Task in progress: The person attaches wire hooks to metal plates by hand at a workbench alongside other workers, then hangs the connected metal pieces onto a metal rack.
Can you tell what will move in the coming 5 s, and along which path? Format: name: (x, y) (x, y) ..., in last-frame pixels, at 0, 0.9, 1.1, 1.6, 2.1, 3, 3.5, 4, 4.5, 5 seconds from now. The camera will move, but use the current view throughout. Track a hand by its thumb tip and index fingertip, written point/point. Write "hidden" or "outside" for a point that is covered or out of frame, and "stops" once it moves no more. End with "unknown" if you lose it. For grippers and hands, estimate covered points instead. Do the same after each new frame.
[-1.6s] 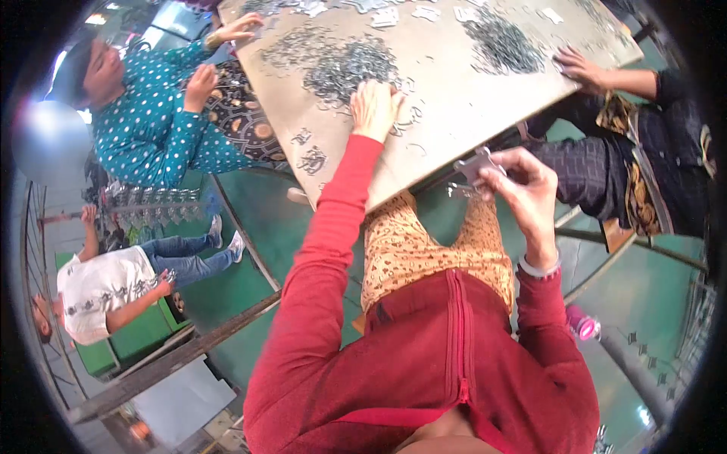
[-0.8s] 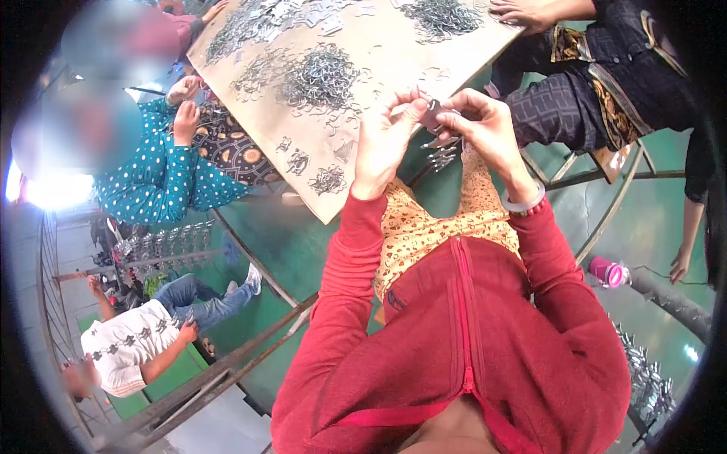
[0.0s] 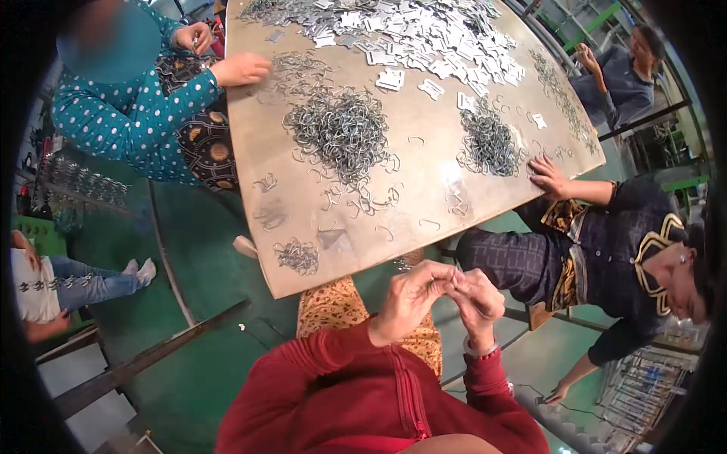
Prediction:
chain of metal plates and hooks: (452, 281) (445, 290) (442, 273) (435, 272) (420, 295) (429, 260) (428, 282) (472, 300) (532, 324) outside
notched silver metal plate: (467, 103) (457, 136) (475, 248) (491, 360) (497, 338) (521, 284) (516, 328) (588, 415) hidden hidden
bent wire hook: (452, 276) (457, 291) (454, 292) (462, 304) hidden hidden hidden hidden hidden hidden
bent wire hook: hidden hidden hidden hidden hidden (470, 145) (495, 270) hidden hidden hidden
left hand: (449, 284)/(452, 280) (450, 298)/(453, 292) (447, 294)/(447, 289) (454, 313)/(456, 307) (434, 284)/(436, 256) (467, 145)/(467, 149) (491, 272)/(493, 261) (569, 342)/(572, 329) (609, 301)/(609, 273) (440, 243)/(448, 239)
right hand: (449, 290)/(457, 283) (462, 129)/(453, 126) (464, 234)/(466, 210) (484, 309)/(493, 270) (483, 301)/(490, 291) (499, 264)/(498, 251) (498, 289)/(499, 276) (550, 324)/(563, 314) (654, 410)/(660, 400) unknown

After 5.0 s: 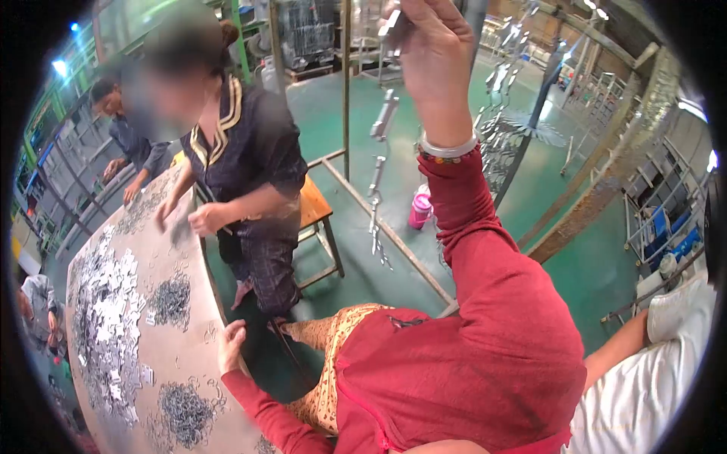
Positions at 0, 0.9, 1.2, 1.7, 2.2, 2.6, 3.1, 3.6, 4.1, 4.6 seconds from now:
chain of metal plates and hooks: (381, 170) (517, 78) (506, 76) (503, 80) hidden hidden hidden hidden hidden hidden
notched silver metal plate: (393, 28) (546, 0) (534, 5) hidden hidden hidden hidden hidden hidden hidden
notched silver metal plate: (148, 376) (148, 376) (148, 376) (148, 376) (148, 376) (148, 376) (148, 376) (135, 370) (138, 372) (186, 388)
bent wire hook: hidden hidden hidden hidden hidden hidden hidden (150, 417) outside outside
left hand: (243, 331)/(242, 323) (250, 338)/(245, 328) (248, 337)/(244, 328) (248, 338)/(243, 329) (283, 360)/(282, 355) (188, 407)/(192, 405) (152, 400)/(150, 405) (141, 412)/(147, 414) outside outside
right hand: outside outside outside (583, 26)/(581, 13) (242, 90)/(236, 75) (148, 190)/(137, 176) (146, 284)/(139, 285) (144, 368)/(132, 360) (145, 348)/(142, 339) (196, 364)/(187, 361)

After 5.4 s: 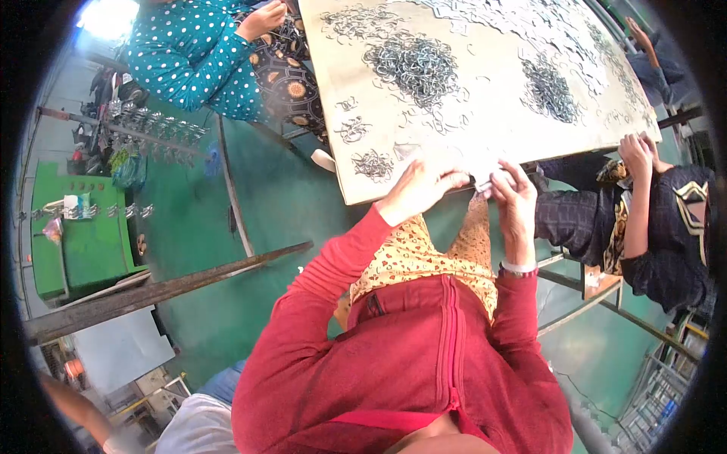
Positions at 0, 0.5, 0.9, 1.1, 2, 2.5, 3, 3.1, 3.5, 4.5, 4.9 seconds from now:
notched silver metal plate: (485, 179) (505, 170) (514, 172) (511, 174) (456, 151) (522, 201) (564, 222) (567, 214) (566, 217) (508, 137) (501, 142)
left hand: (460, 178)/(460, 172) (373, 80)/(370, 77) (387, 74)/(383, 73) (382, 68)/(380, 72) (346, 140)/(341, 142) (439, 107)/(439, 104) (446, 97)/(448, 73) (437, 79)/(438, 63) (425, 64)/(429, 50) (468, 73)/(466, 61) (474, 169)/(477, 174)
right hand: (494, 177)/(497, 158) (515, 169)/(516, 159) (522, 171)/(521, 162) (520, 176)/(520, 166) (468, 150)/(469, 128) (536, 199)/(538, 180) (571, 225)/(573, 215) (576, 218)/(578, 208) (573, 219)/(576, 209) (518, 142)/(518, 131) (509, 136)/(514, 127)

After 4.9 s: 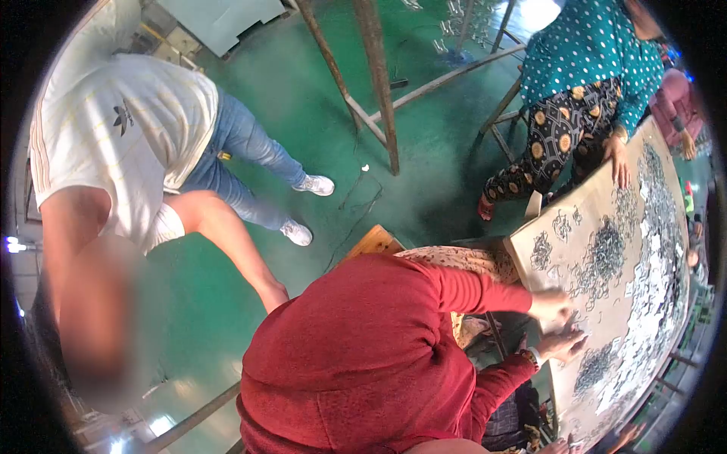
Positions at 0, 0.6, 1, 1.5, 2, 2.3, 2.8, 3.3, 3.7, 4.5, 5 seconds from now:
notched silver metal plate: (575, 329) hidden hidden hidden (554, 331) (553, 339) (555, 355) hidden hidden hidden hidden
bent wire hook: hidden hidden hidden hidden (572, 333) (564, 341) (562, 352) hidden hidden (536, 357) (539, 356)
left hand: (561, 319)/(558, 322) (581, 335)/(579, 329) (586, 325)/(589, 322) (578, 338)/(578, 333) (570, 332)/(569, 331) (567, 338)/(565, 338) (557, 352)/(556, 349) (537, 361)/(540, 358) (534, 373)/(536, 368) (531, 368)/(534, 362) (533, 368)/(536, 362)
right hand: (582, 333)/(586, 334) (592, 340)/(595, 343) (595, 338)/(600, 341) (589, 346)/(597, 350) (561, 339)/(564, 334) (557, 346)/(561, 342) (544, 359)/(561, 357) (441, 394)/(437, 392) (494, 419)/(495, 421) (548, 410)/(550, 413) (579, 410)/(582, 414)

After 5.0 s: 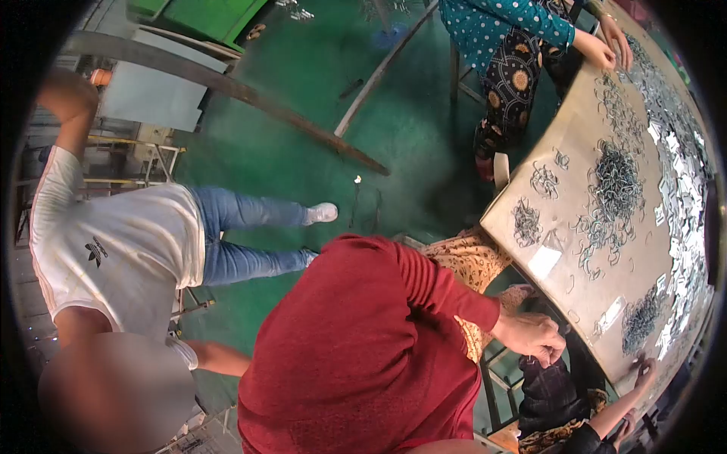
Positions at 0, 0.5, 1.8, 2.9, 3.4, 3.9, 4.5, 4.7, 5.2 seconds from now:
notched silver metal plate: (660, 213) (660, 213) (660, 213) (667, 237) (604, 351) (591, 368) (578, 366) (580, 365) (572, 359)
bent wire hook: (548, 354) (548, 363) hidden hidden (588, 354) (575, 359) hidden hidden hidden
left hand: (541, 369)/(545, 361) (538, 376)/(540, 369) (528, 373)/(533, 371) (580, 336)/(585, 334) (582, 354)/(585, 350) (567, 360)/(569, 356) (631, 215)/(633, 211) (636, 210)/(639, 209) (593, 373)/(594, 368)
right hand: (638, 365)/(641, 367) (630, 406)/(640, 405) (486, 396)/(483, 397) (677, 251)/(672, 235) (599, 363)/(622, 350) (586, 379)/(605, 377) (577, 377)/(585, 374) (579, 376)/(587, 373) (571, 371)/(579, 367)

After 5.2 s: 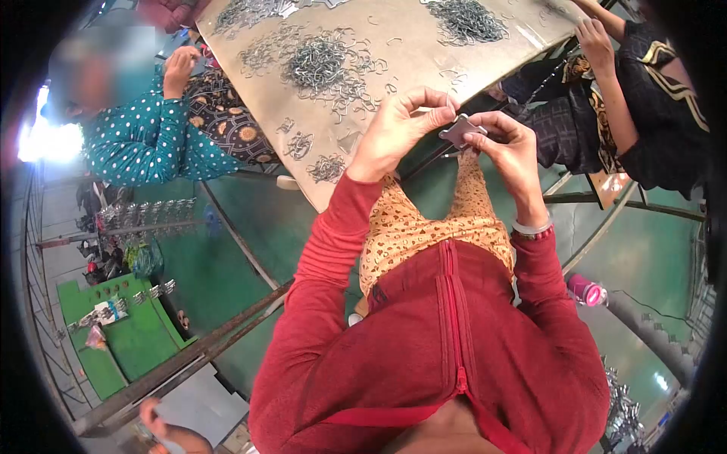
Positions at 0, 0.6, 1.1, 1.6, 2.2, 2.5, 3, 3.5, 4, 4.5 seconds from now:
notched silver metal plate: hidden hidden hidden hidden hidden hidden (440, 130) (442, 150) (426, 166) hidden
notched silver metal plate: (460, 132) (431, 116) (417, 108) (431, 130) (449, 162) hidden hidden hidden hidden hidden
notched silver metal plate: outside outside outside outside (455, 102) (453, 118) (459, 120) (456, 123) (447, 137) hidden
bent wire hook: (458, 115) (446, 119) (446, 135) (452, 133) (458, 132) (447, 142) hidden hidden hidden hidden
bent wire hook: hidden hidden hidden hidden hidden hidden hidden (343, 53) (438, 123) hidden
left hand: (450, 112)/(454, 107) (447, 137)/(443, 130) (447, 146)/(437, 137) (448, 141)/(442, 134) (455, 144)/(453, 138) (449, 160)/(441, 156) (347, 60)/(340, 64) (344, 54)/(343, 52) (427, 123)/(437, 121) (442, 139)/(439, 138)
right hand: (469, 135)/(468, 123) (471, 147)/(464, 133) outside outside (472, 109)/(468, 85) (469, 116)/(464, 103) (472, 116)/(471, 103) (476, 117)/(473, 104) (458, 139)/(456, 130) (468, 147)/(466, 138)

